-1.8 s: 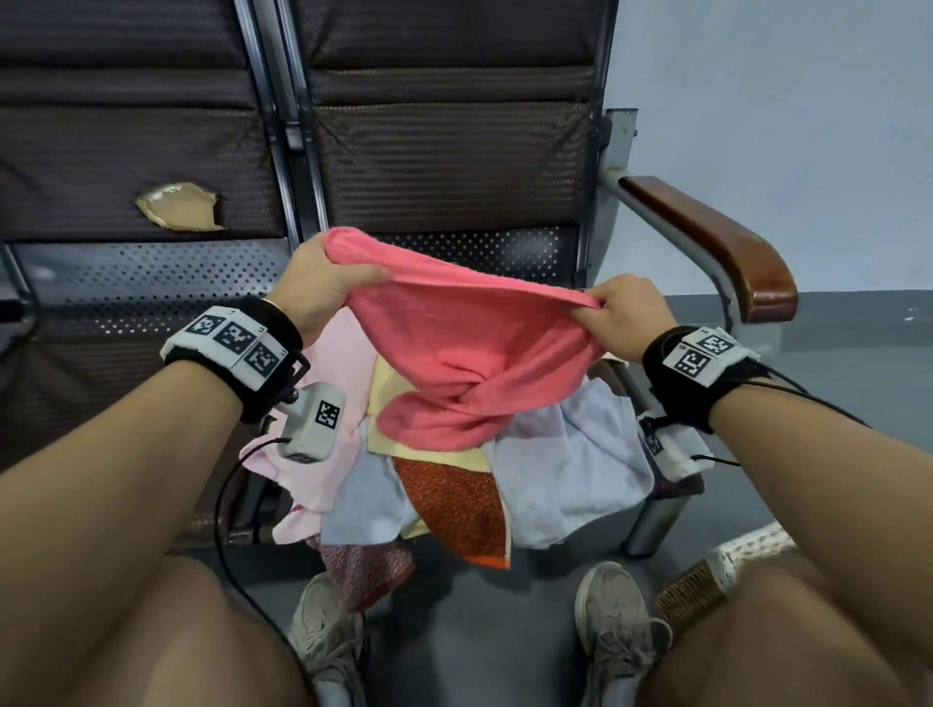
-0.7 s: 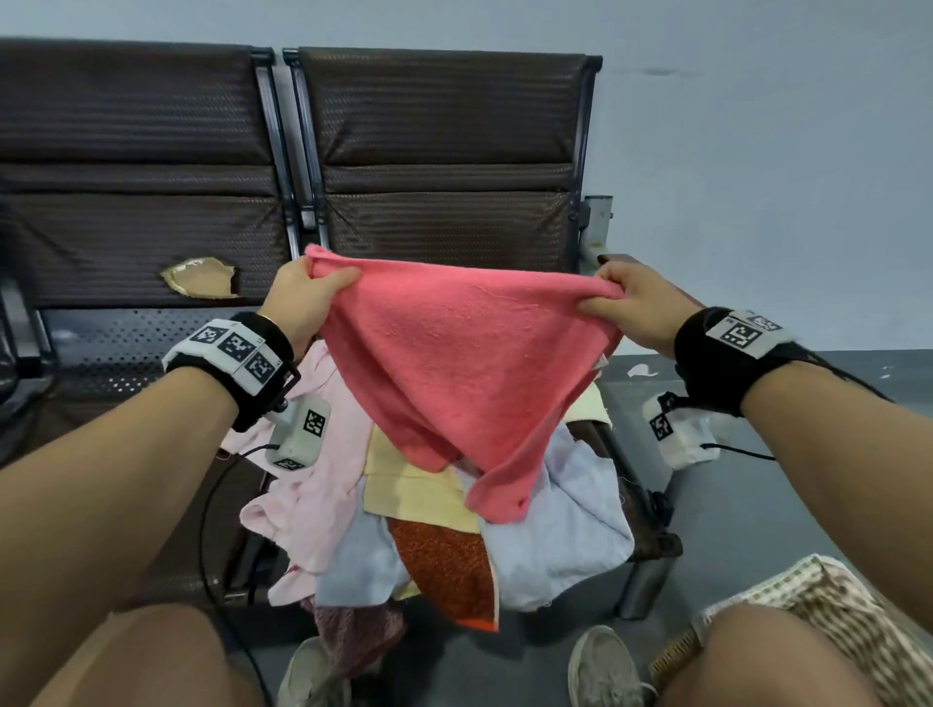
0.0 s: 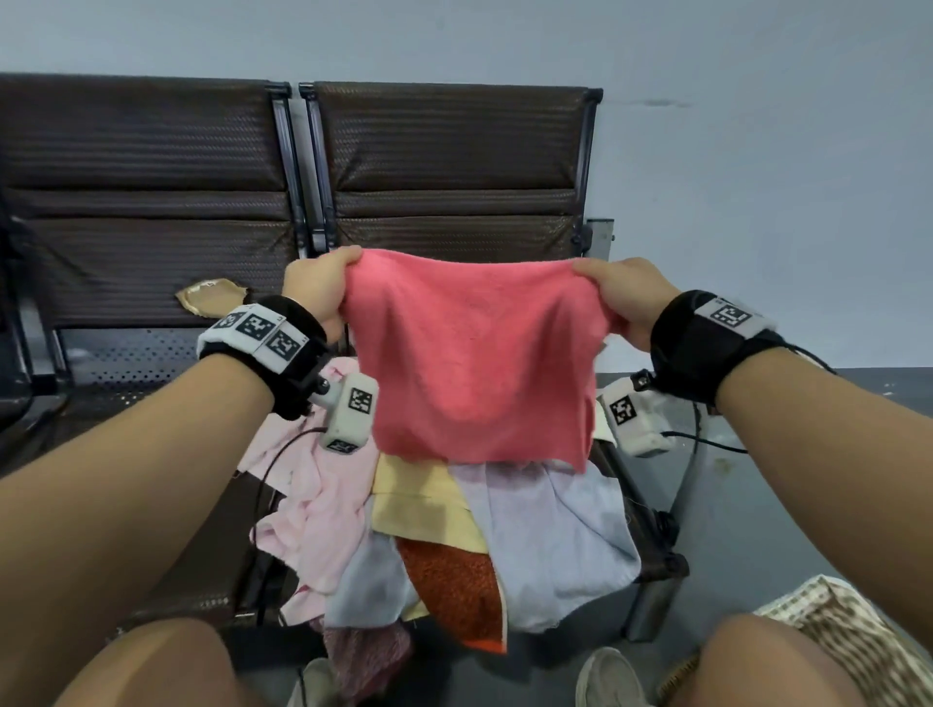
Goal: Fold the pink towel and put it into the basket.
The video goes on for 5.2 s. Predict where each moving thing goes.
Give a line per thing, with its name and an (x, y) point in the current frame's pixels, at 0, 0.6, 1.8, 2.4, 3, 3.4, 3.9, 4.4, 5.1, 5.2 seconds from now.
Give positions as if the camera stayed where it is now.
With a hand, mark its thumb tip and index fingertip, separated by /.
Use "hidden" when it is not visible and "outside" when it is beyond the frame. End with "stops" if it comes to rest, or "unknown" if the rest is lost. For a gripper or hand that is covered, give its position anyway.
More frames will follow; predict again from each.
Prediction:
coral pink towel: (478, 359) (485, 414) (488, 397) (483, 475) (478, 457) (479, 448) (479, 461) (465, 452) (654, 481) (731, 518)
left hand: (362, 246)/(357, 256) (455, 301)/(479, 300) (444, 384)/(441, 388) (444, 435)/(448, 432) (451, 481)/(461, 450) (442, 476)/(442, 462) (422, 433)/(424, 415) (439, 450)/(442, 422) (643, 458)/(639, 442) (722, 501)/(714, 476)
right hand: (564, 263)/(570, 290) (520, 308)/(503, 319) (533, 381)/(532, 381) (525, 445)/(527, 444) (501, 478)/(500, 458) (527, 472)/(527, 470) (518, 444)/(532, 445) (475, 488)/(476, 439) (645, 460)/(630, 452) (723, 498)/(704, 493)

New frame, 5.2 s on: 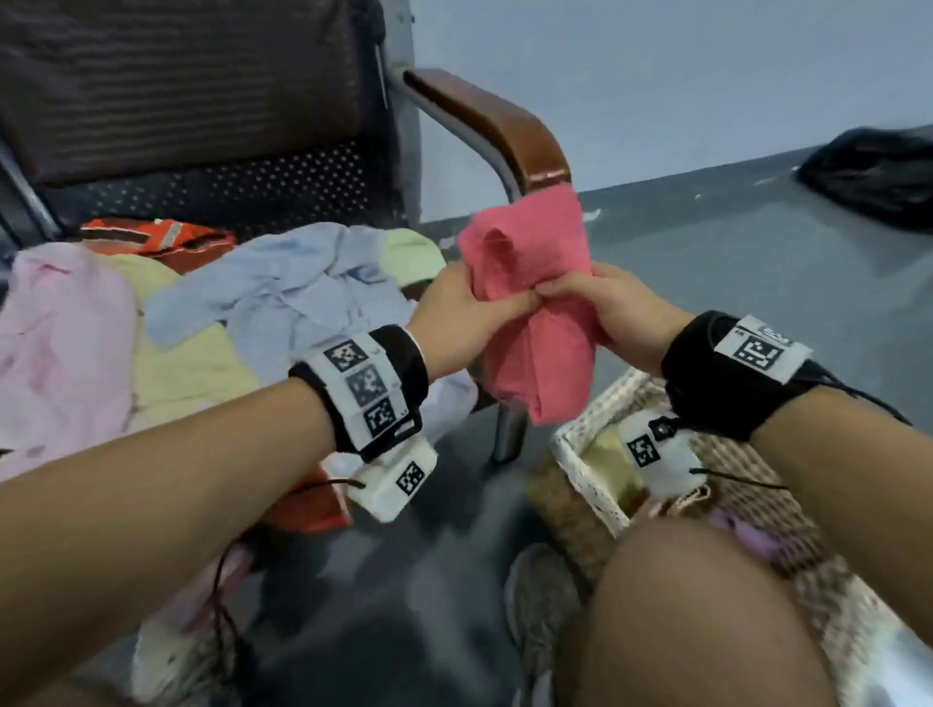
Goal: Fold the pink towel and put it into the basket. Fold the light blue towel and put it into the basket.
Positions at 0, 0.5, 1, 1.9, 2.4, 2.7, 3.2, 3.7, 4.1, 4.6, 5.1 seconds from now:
coral pink towel: (534, 303) (654, 448) (630, 466) (550, 460) stops
light blue towel: (313, 321) (313, 321) (313, 321) (313, 321) (286, 364) (301, 357) (250, 304) (186, 297) (173, 317) (143, 303) (155, 323)
left hand: (536, 294)/(529, 272) (652, 410)/(637, 412) (622, 436)/(611, 441) (254, 371)/(262, 346) (251, 363)/(250, 324) (264, 319)/(269, 319) (213, 298)/(203, 299) (150, 234)/(168, 221) (81, 225)/(112, 209) (117, 206)/(156, 194) (44, 205)/(54, 190)
right hand: (536, 291)/(519, 292) (657, 429)/(636, 445) (646, 435)/(641, 458) (271, 323)/(278, 334) (314, 330)/(331, 336) (262, 364)/(292, 351) (272, 243)/(255, 253) (242, 226)/(246, 239) (302, 319)/(277, 344) (190, 299)/(238, 334) (293, 308)/(324, 312)

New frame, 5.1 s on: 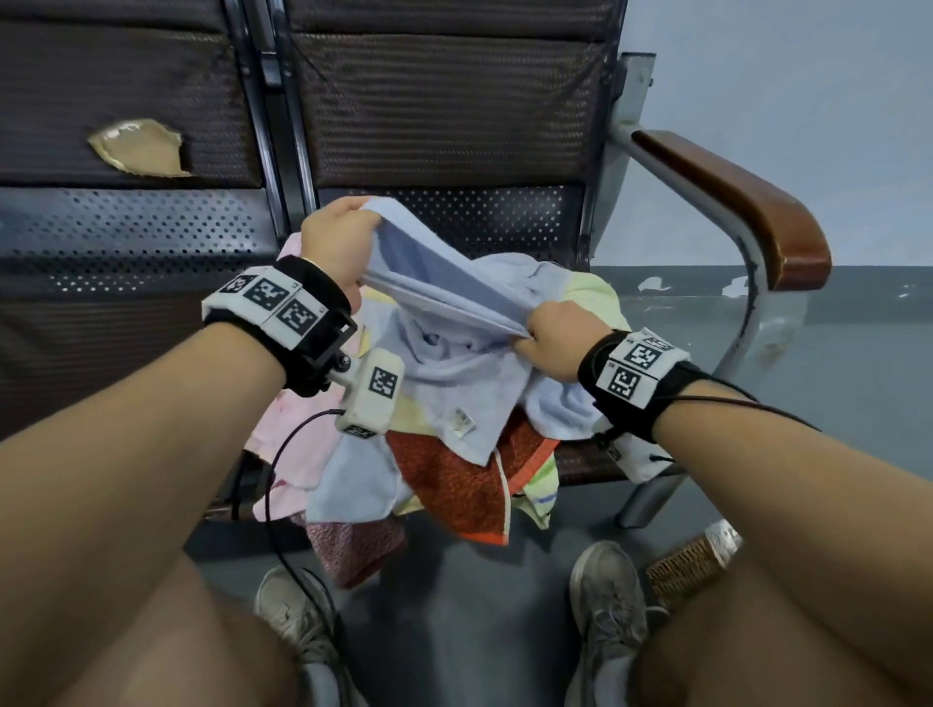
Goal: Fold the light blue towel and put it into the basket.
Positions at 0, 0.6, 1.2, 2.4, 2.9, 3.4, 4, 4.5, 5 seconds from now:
light blue towel: (455, 332) (471, 320) (475, 307) (483, 242) (480, 234) (499, 239) (535, 300) (508, 127) (489, 341)
left hand: (375, 216)/(389, 207) (363, 246)/(376, 232) (355, 234)/(361, 263) (279, 54)/(278, 56) (293, 66)/(299, 109) (524, 75)/(536, 104) (500, 160)/(503, 171) (457, 20)/(466, 21) (426, 358)/(418, 371)
right hand: (515, 334)/(541, 345) (568, 296)/(586, 323) (586, 279)/(570, 287) (641, 113)/(653, 157) (634, 65)/(640, 122) (521, 46)/(502, 107) (551, 91)/(528, 134) (593, 51)/(575, 57) (548, 380)/(558, 391)

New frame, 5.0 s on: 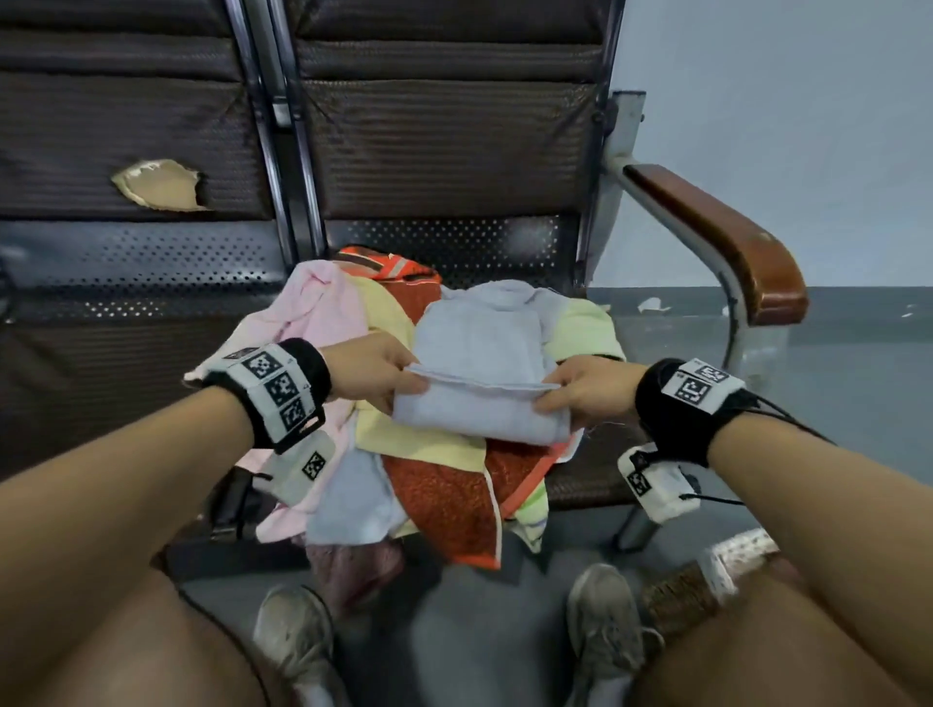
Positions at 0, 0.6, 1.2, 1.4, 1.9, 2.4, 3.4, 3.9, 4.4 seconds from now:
light blue towel: (481, 372) (486, 354) (481, 349) (485, 374) (476, 381) (459, 367) (930, 624) outside outside
left hand: (420, 387)/(414, 400) (436, 297)/(432, 311) (427, 355)/(428, 355) (424, 358)/(400, 374) (414, 352)/(399, 342) (427, 360)/(427, 347) (929, 621)/(886, 604) outside (915, 675)/(889, 679)
right hand: (537, 409)/(548, 419) (532, 325)/(529, 329) (522, 388)/(521, 388) (541, 370)/(558, 380) (515, 370)/(540, 363) (486, 403)/(487, 363) (932, 612)/(923, 587) outside outside/(925, 701)

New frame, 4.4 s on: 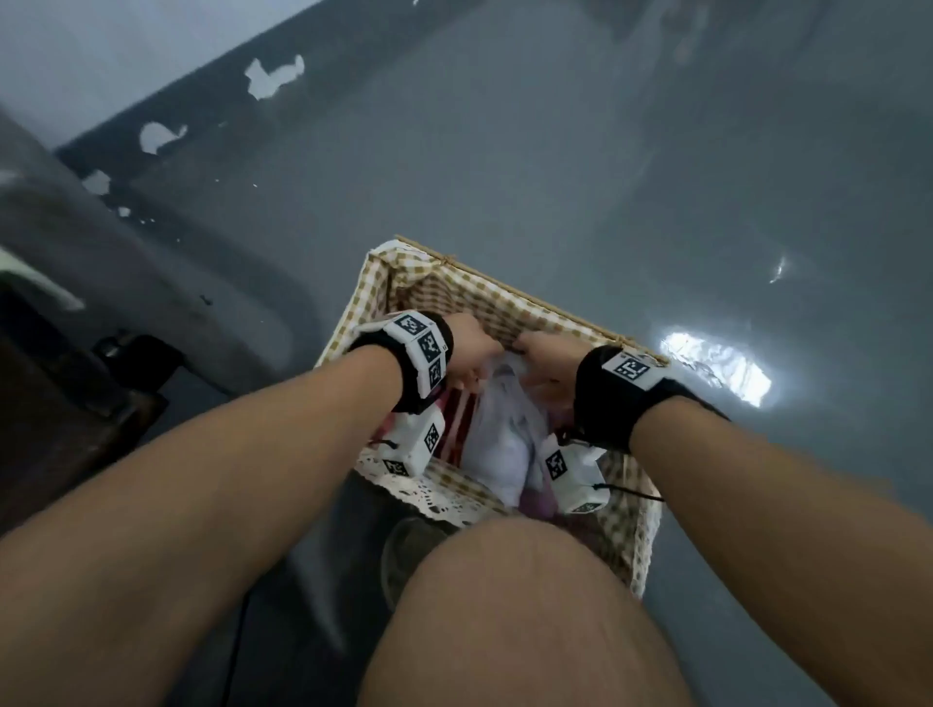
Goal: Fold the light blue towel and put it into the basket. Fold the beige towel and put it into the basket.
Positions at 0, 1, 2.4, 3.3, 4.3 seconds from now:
left hand: (494, 354)/(486, 371) outside outside outside unknown
right hand: (513, 344)/(509, 366) outside outside outside outside

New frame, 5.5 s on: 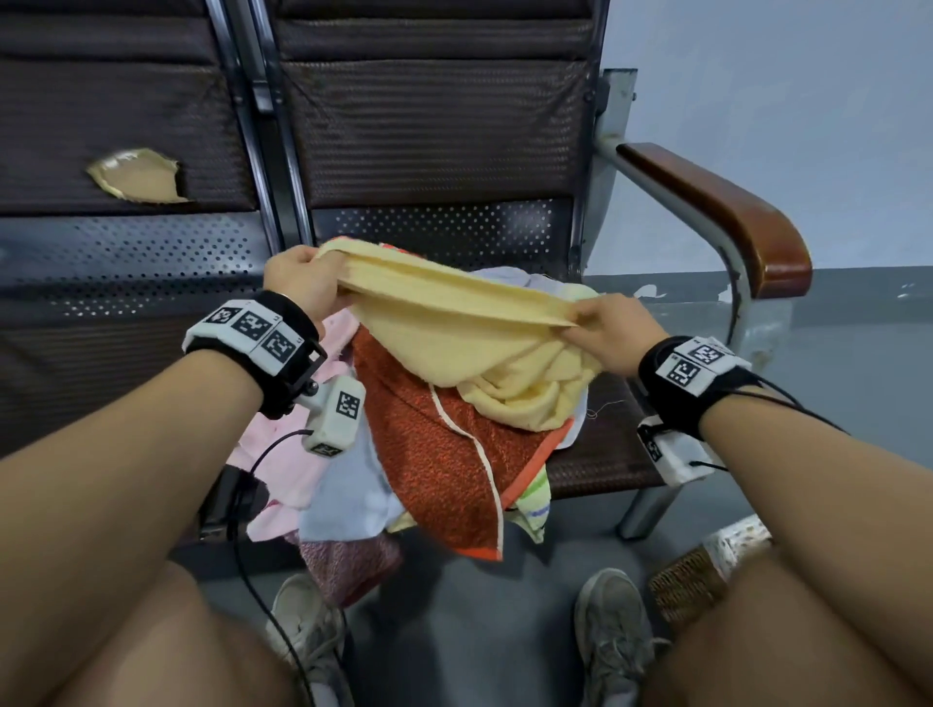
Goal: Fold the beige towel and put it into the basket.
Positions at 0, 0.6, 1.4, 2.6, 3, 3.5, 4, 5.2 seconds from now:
pale yellow-beige towel: (474, 332) (478, 300) (485, 209) (554, 315) (498, 208) (466, 325) (473, 384) (472, 378)
left hand: (341, 260)/(338, 261) (362, 220)/(372, 231) outside/(251, 62) (497, 168)/(515, 164) (465, 64)/(466, 72) (410, 333)/(399, 325) (414, 342)/(417, 339) (409, 367)/(394, 379)
right hand: (554, 327)/(569, 339) (615, 246)/(612, 258) (649, 64)/(680, 108) (561, 119)/(551, 150) (574, 81)/(578, 103) (526, 324)/(536, 343) (526, 357)/(529, 361) (537, 381)/(547, 391)

